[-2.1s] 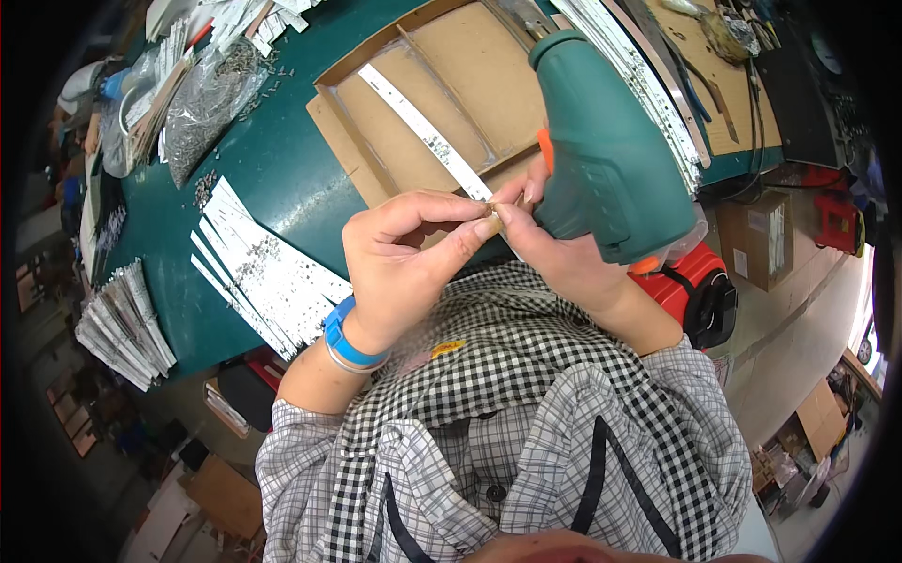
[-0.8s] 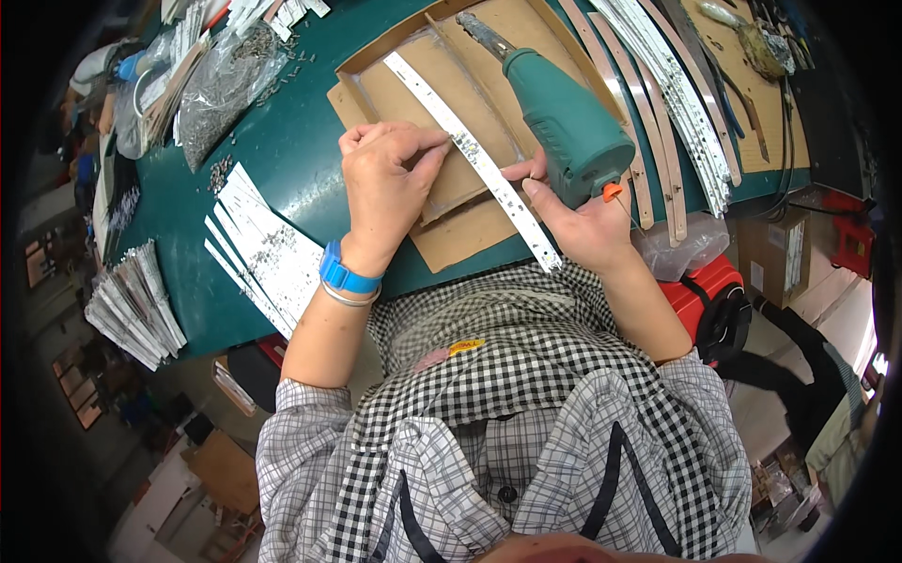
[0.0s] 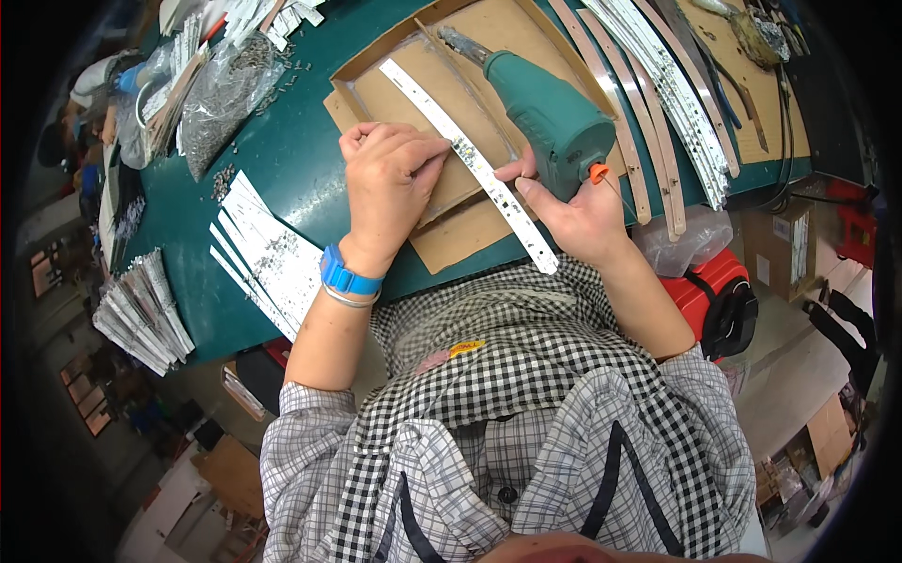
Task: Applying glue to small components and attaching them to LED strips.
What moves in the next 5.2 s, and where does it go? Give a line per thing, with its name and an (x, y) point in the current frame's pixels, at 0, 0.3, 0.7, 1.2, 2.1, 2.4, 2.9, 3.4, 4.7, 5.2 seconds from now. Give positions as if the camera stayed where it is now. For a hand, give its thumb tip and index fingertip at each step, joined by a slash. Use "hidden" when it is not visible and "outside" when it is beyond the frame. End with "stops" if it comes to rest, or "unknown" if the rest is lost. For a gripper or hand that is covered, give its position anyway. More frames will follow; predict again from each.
green soldering gun: (550, 115) (555, 112) (623, 161) (611, 162) (724, 168) (734, 182) (656, 145) (705, 155) (572, 166) (592, 149)
white LED strip: (468, 152) (467, 150) (465, 146) (469, 147) (466, 144) (466, 149) (379, 171) (280, 229) hidden hidden
white LED strip: hidden hidden hidden hidden hidden hidden hidden (531, 109) (446, 156) (446, 156)
left hand: (438, 152)/(443, 144) (439, 151)/(441, 144) (437, 150)/(437, 146) (440, 150)/(439, 147) (441, 149)/(440, 144) (439, 177)/(446, 151) (487, 305)/(503, 279) (361, 304)/(371, 284) (326, 55)/(313, 51) (318, 60)/(311, 62)
right hand: (520, 180)/(526, 154) (527, 182)/(531, 143) (606, 237)/(602, 175) (597, 238)/(591, 203) (682, 238)/(683, 161) (672, 209)/(709, 177) (645, 180)/(673, 143) (624, 203)/(656, 146) (533, 224)/(558, 174) (550, 204)/(573, 161)

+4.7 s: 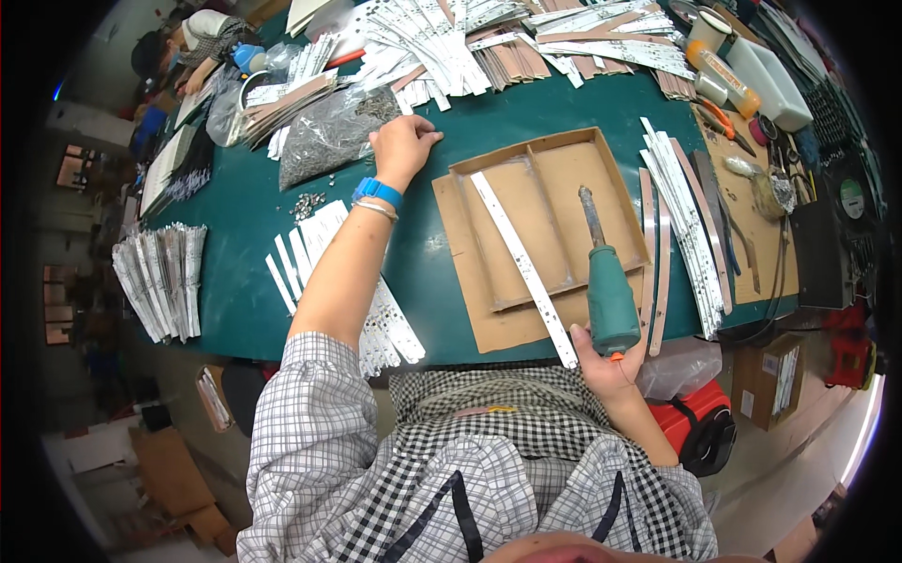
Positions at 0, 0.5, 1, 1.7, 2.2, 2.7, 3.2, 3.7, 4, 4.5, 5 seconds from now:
green soldering gun: (610, 293) (629, 283) (643, 260) (640, 277) (639, 276) (605, 269) (598, 264) (597, 261) (594, 262) (592, 262) (636, 298)
small electronic component: hidden hidden (537, 281) (559, 307) (558, 308) (508, 253) (512, 256) stops
left hand: (438, 137)/(428, 129) (431, 138)/(424, 138) (530, 285)/(529, 267) (554, 318)/(549, 306) (551, 320)/(549, 309) (492, 255)/(495, 248) (497, 258)/(503, 250) (499, 257)/(506, 254) (497, 256)/(505, 251) (503, 255)/(510, 253) (506, 257)/(507, 254)
right hand: (571, 332)/(599, 297) (588, 319)/(613, 290) (568, 310)/(590, 271) (563, 307)/(569, 294) (563, 306)/(572, 291) (558, 315)/(582, 269) (557, 305)/(574, 268) (558, 303)/(573, 269) (558, 306)/(572, 274) (558, 306)/(570, 274) (612, 349)/(618, 314)

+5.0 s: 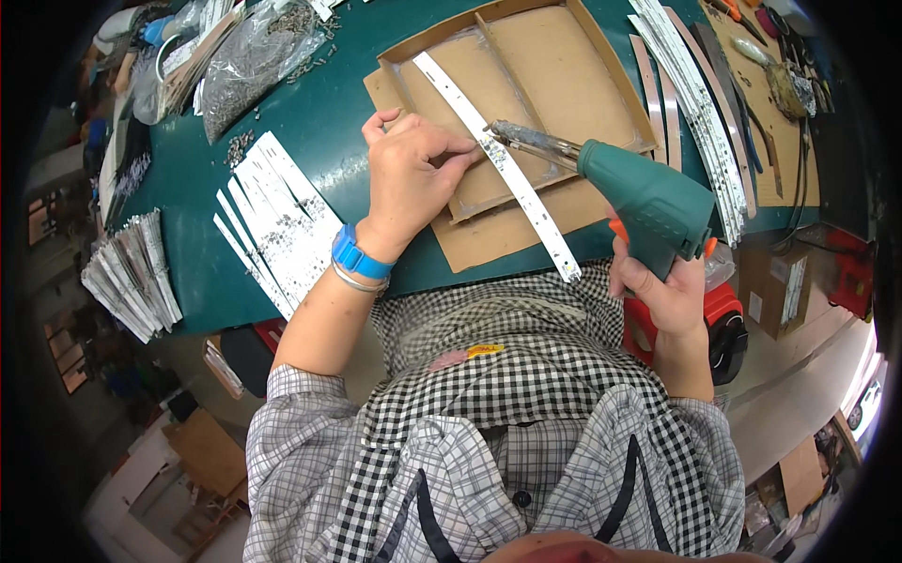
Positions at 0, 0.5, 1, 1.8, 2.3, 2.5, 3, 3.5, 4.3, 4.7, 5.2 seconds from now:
green soldering gun: (644, 194) (639, 191) (638, 191) (753, 235) (639, 187) (641, 186) (756, 253) (731, 229) (698, 195) (755, 214) (654, 173)
white LED strip: (495, 151) (500, 152) (499, 153) (497, 150) (500, 152) (499, 150) (496, 150) (495, 151) (293, 193) (312, 197) hidden
white LED strip: hidden hidden hidden hidden hidden hidden hidden hidden hidden (668, 120) (517, 147)
left hand: (468, 152)/(467, 148) (473, 152)/(466, 146) (472, 149)/(469, 149) (471, 150)/(467, 145) (473, 150)/(467, 144) (473, 150)/(467, 145) (471, 150)/(466, 144) (528, 255)/(565, 232) (367, 273)/(383, 256) (368, 283)/(382, 256) (312, 78)/(301, 62)
right hand: (617, 261)/(622, 215) (615, 262)/(620, 219) (612, 259)/(619, 216) (695, 285)/(712, 211) (610, 257)/(615, 208) (616, 257)/(616, 214) (690, 314)/(705, 230) (681, 250)/(728, 222) (682, 226)/(717, 193) (702, 235)/(733, 207) (589, 226)/(613, 204)

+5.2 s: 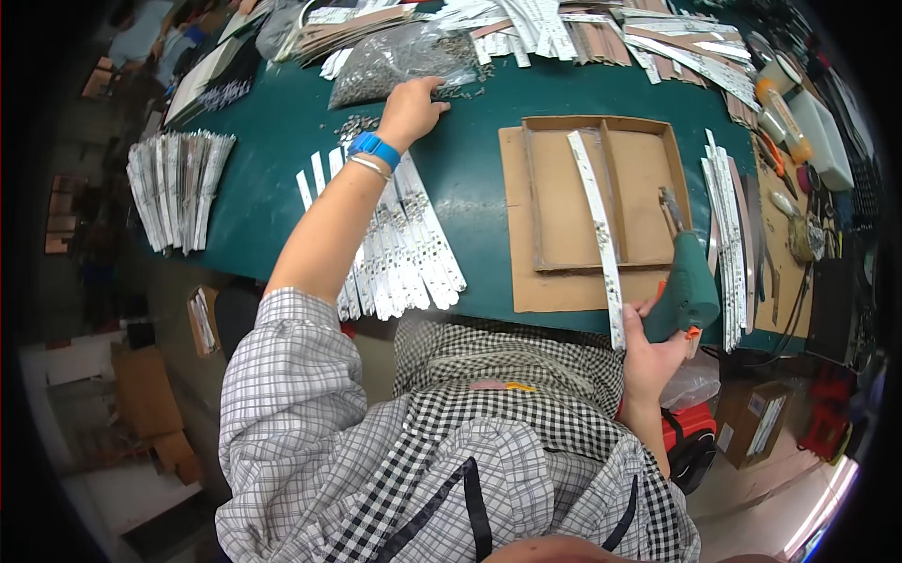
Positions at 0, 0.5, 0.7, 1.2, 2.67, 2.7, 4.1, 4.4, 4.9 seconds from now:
green soldering gun: (689, 281) (699, 291) (702, 293) (714, 292) (699, 257) (700, 257) (645, 236) (646, 236) (638, 235)
small electronic component: hidden hidden hidden hidden (630, 276) (629, 274) (585, 219) stops
left hand: (451, 104)/(448, 85) (497, 106)/(493, 99) (493, 127)/(488, 121) (512, 105)/(507, 98) (612, 280)/(620, 267) (613, 280)/(620, 268) (572, 217)/(581, 211) stops
right hand: (631, 309)/(653, 297) (647, 310)/(677, 288) (652, 312)/(680, 291) (659, 311)/(686, 294) (635, 282)/(653, 264) (634, 283)/(651, 265) (606, 272)/(623, 252) (607, 272)/(624, 250) (598, 277)/(624, 240)

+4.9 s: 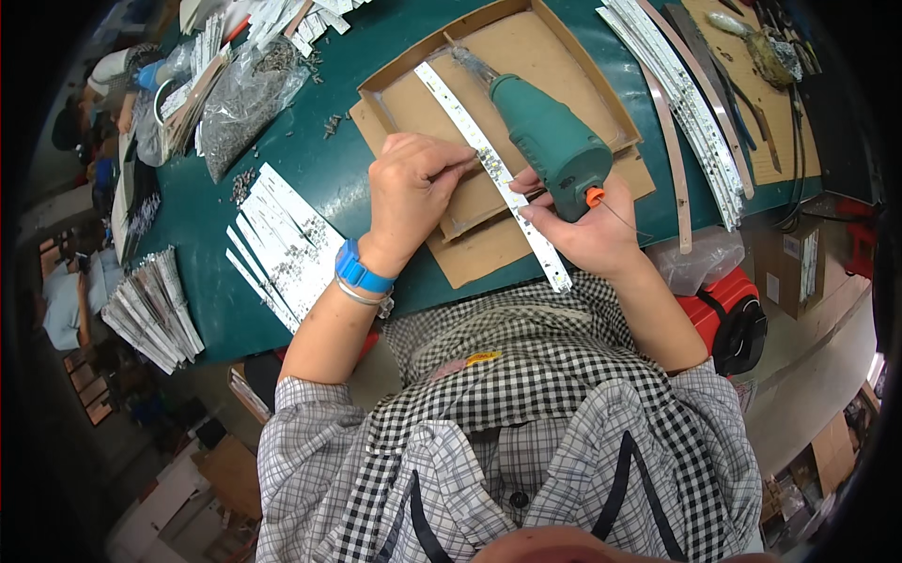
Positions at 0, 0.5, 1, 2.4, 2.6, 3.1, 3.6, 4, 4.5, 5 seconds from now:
green soldering gun: (550, 138) (548, 139) (546, 141) (551, 136) (603, 144) (644, 184) (640, 182) (640, 184) (785, 209) (692, 182)
left hand: (459, 163)/(465, 153) (463, 164)/(467, 157) (461, 165)/(468, 153) (461, 162)/(471, 151) (465, 161)/(469, 151) (464, 159)/(468, 151) (461, 159)/(465, 150) (461, 159)/(467, 152) (459, 160)/(465, 153) (535, 276)/(560, 251)
right hand: (524, 210)/(536, 152) (524, 208)/(536, 154) (523, 210)/(535, 154) (525, 205)/(533, 164) (561, 213)/(572, 159) (613, 260)/(622, 210) (614, 258)/(620, 211) (617, 258)/(625, 204) (712, 249)/(750, 189) (678, 210)/(712, 175)

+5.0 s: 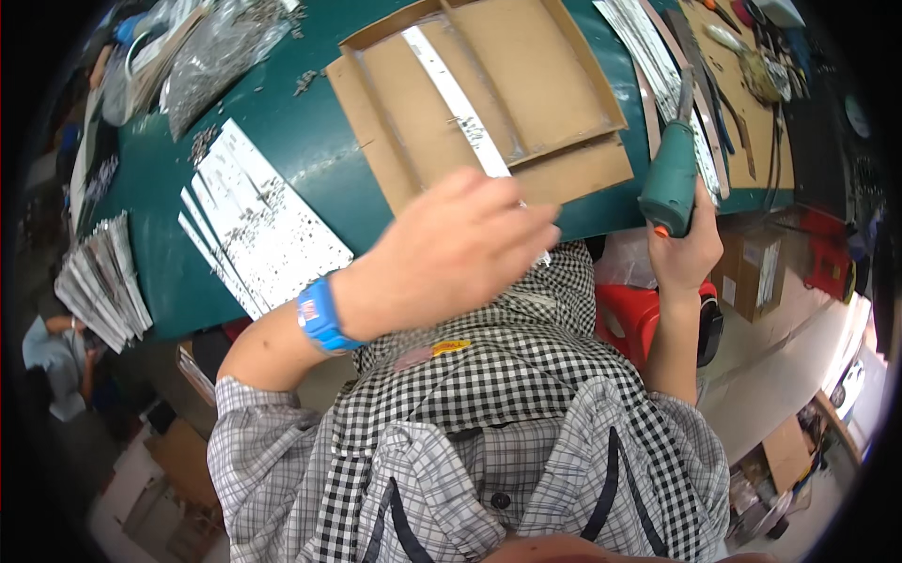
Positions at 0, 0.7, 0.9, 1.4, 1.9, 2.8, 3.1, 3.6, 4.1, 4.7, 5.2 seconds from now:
green soldering gun: (671, 176) (736, 170) (731, 162) (578, 108) (598, 159) (548, 166) (572, 168) (639, 165) (612, 149) (557, 131) (551, 130)
white LED strip: (474, 131) (294, 184) (273, 194) (273, 189) hidden hidden hidden hidden hidden hidden hidden
white LED strip: hidden (653, 117) (608, 113) (454, 142) (450, 137) (445, 144) (455, 143) stops
small electronic component: hidden hidden hidden hidden hidden (411, 138) (442, 152) (511, 207) (508, 203) (439, 132) (441, 134)
left hand: (511, 250)/(541, 225) (377, 285)/(386, 261) (339, 264)/(353, 243) (323, 267)/(337, 249) (303, 104)/(293, 97) (401, 149)/(400, 132) (439, 166)/(431, 148) (504, 218)/(494, 200) (493, 218)/(490, 199) (418, 140)/(421, 130) (421, 142)/(425, 131)
right hand: (653, 202)/(692, 171) (678, 194)/(700, 170) (648, 204)/(690, 155) (521, 193)/(538, 176) (546, 214)/(564, 166) (514, 227)/(535, 164) (534, 217)/(555, 184) (523, 211)/(553, 199) (518, 199)/(536, 176) (513, 195)/(527, 157) (515, 189)/(523, 165)

